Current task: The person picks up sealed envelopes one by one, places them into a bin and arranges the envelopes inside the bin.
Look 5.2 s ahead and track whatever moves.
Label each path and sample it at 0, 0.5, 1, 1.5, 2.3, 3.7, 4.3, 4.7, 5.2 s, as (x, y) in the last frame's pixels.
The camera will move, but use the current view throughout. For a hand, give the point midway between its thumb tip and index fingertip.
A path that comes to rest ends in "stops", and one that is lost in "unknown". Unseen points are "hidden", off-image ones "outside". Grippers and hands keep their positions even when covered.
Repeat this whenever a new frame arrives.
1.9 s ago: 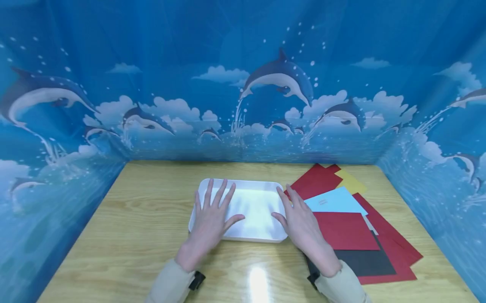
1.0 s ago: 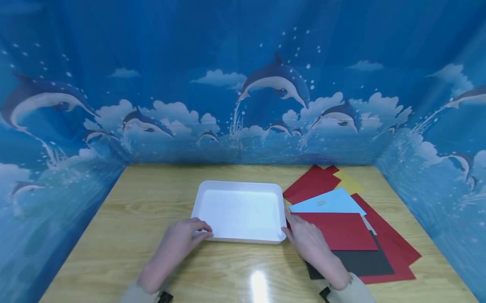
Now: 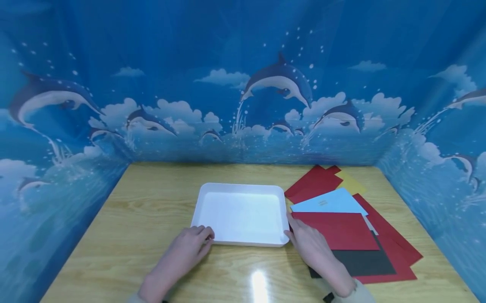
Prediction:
red envelope: (335, 231) (335, 231) (335, 231) (335, 231) (336, 232) (333, 203) (268, 198) (248, 202) (247, 220)
right hand: (286, 226) (286, 226) (285, 226) (310, 217) (330, 224) (328, 184) (267, 177) (251, 187) (247, 203)

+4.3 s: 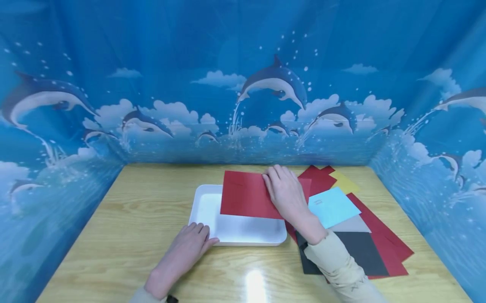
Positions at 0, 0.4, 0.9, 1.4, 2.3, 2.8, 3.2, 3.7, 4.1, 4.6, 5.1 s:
red envelope: (265, 197) (245, 202) (244, 220) (243, 221) (241, 225) stops
black envelope with gold emblem: (345, 251) (345, 251) (345, 251) (345, 251) (345, 251) (345, 251) (345, 251) (338, 250) (339, 252) (339, 253) (337, 240)
right hand: (264, 177) (248, 187) (243, 203) (243, 206) (267, 207) (316, 208) (331, 232) (327, 241) (328, 230) (328, 242) (329, 222)

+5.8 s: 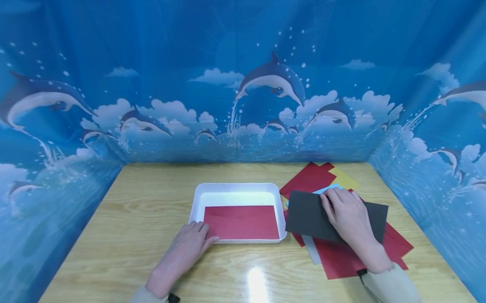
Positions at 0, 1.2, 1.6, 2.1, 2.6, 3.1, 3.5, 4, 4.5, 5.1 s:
black envelope with gold emblem: (336, 221) (246, 202) (245, 214) (241, 220) stops
light blue envelope: (327, 189) (327, 189) (327, 189) (327, 189) (327, 189) (327, 189) (320, 210) (321, 211) (326, 216) (331, 204)
right hand: (322, 198) (248, 189) (243, 198) (241, 205) (260, 202) (296, 190) (313, 193) (314, 201) (320, 203) (325, 187)

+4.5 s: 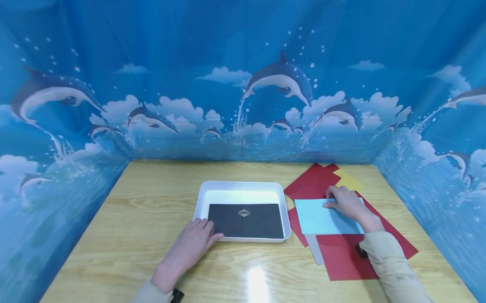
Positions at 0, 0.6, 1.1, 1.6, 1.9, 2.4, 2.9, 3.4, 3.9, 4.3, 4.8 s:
light blue envelope: (333, 216) (338, 204) (337, 196) (307, 196) (277, 193) (247, 201) (245, 218) stops
right hand: (325, 204) (330, 188) (329, 177) (300, 176) (275, 175) (251, 188) (249, 201) (251, 203) (284, 199) (321, 210) (346, 236)

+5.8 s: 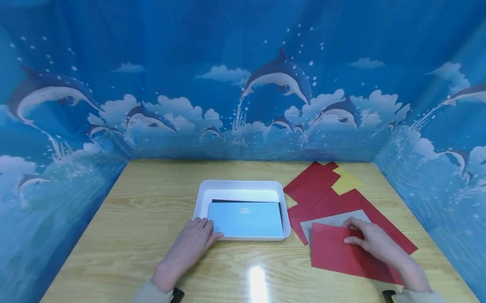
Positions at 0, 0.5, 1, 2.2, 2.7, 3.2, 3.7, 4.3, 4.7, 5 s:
red envelope: (358, 252) (350, 236) (352, 227) (290, 201) (254, 199) (247, 214) (245, 219) stops
right hand: (342, 236) (340, 218) (339, 206) (276, 180) (252, 186) (243, 202) (248, 200) (292, 193) (318, 194) (329, 204)

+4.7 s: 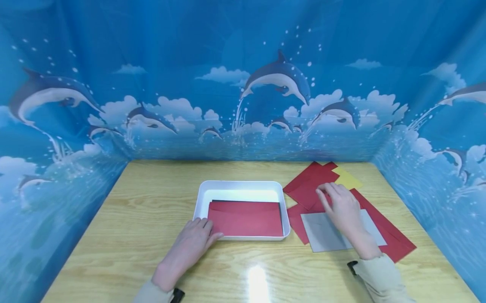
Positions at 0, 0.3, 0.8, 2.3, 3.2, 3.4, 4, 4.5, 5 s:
gray envelope with gold stamp: (339, 232) (339, 232) (342, 231) (346, 232) (339, 214) (328, 212) (281, 198) (250, 199) (245, 217)
right hand: (317, 193) (328, 204) (331, 218) (337, 216) (327, 193) (316, 191) (273, 180) (252, 183) (247, 201)

